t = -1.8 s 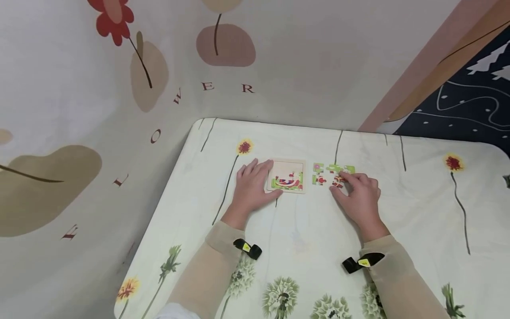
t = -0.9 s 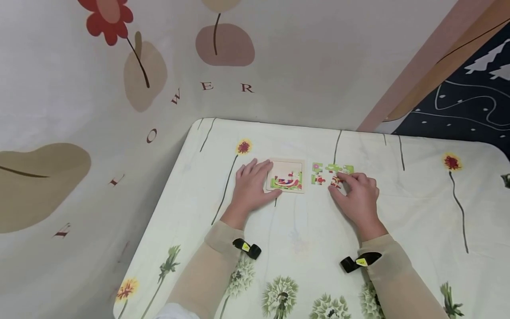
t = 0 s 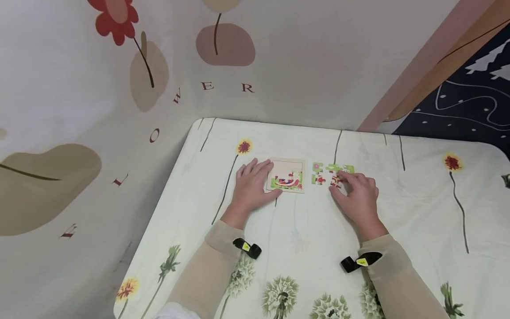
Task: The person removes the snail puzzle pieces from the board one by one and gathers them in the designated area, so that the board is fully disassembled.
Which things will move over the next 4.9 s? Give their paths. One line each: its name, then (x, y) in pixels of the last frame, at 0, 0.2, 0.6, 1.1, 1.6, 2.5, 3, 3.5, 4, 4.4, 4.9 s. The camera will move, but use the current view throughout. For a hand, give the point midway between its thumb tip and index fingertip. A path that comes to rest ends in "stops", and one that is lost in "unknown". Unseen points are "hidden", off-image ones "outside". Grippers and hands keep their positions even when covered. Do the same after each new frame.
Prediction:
green and red edge puzzle piece: (296, 177) (296, 177) (296, 177) (296, 177) (297, 175) (297, 176) (297, 178) (300, 176) (321, 177) (341, 180) (348, 180)
right hand: (330, 180) (329, 180) (329, 180) (327, 178) (290, 174) (285, 174) (287, 174) (292, 175) (315, 178) (335, 180) (341, 183)

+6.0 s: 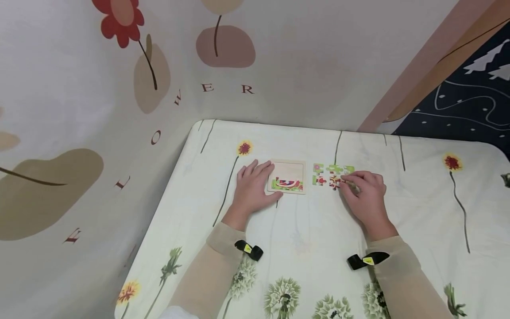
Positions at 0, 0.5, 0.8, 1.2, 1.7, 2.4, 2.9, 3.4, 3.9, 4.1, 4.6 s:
green corner puzzle piece: (277, 184) (277, 184) (277, 184) (276, 183) (277, 183) (277, 183) (290, 183) (312, 188) (318, 191) stops
right hand: (336, 182) (300, 182) (276, 182) (268, 181) (268, 181) (268, 182) (283, 183) (305, 192) (311, 195) stops

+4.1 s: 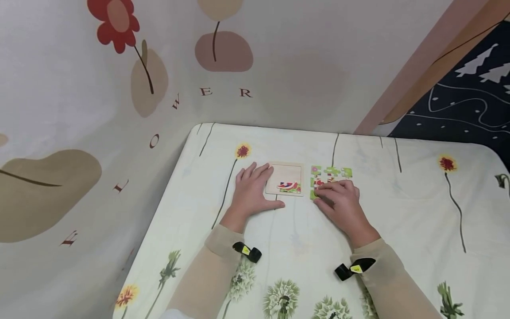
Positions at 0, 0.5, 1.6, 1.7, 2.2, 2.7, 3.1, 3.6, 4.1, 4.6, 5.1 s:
purple and red striped puzzle piece: (285, 186) (285, 186) (284, 185) (284, 185) (283, 184) (283, 185) (282, 185) (283, 185) (295, 185) (313, 187) (329, 191)
right hand: (309, 197) (308, 196) (278, 184) (278, 185) (278, 186) (278, 185) (277, 185) (277, 186) (291, 186) (310, 189) (325, 194)

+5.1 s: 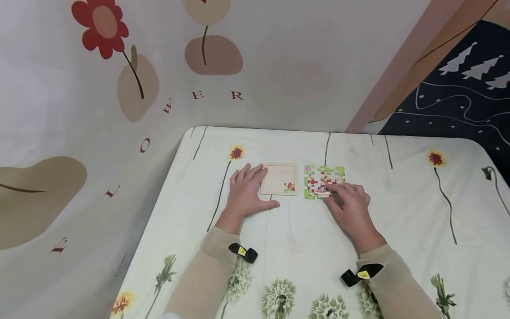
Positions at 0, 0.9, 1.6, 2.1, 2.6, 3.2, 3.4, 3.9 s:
green and red corner puzzle piece: (290, 187) (290, 187) (290, 187) (289, 188) (288, 188) (291, 190) (298, 192) (330, 194)
right hand: (319, 194) (322, 193) (287, 189) (279, 187) (278, 189) (281, 190) (287, 192) (321, 196)

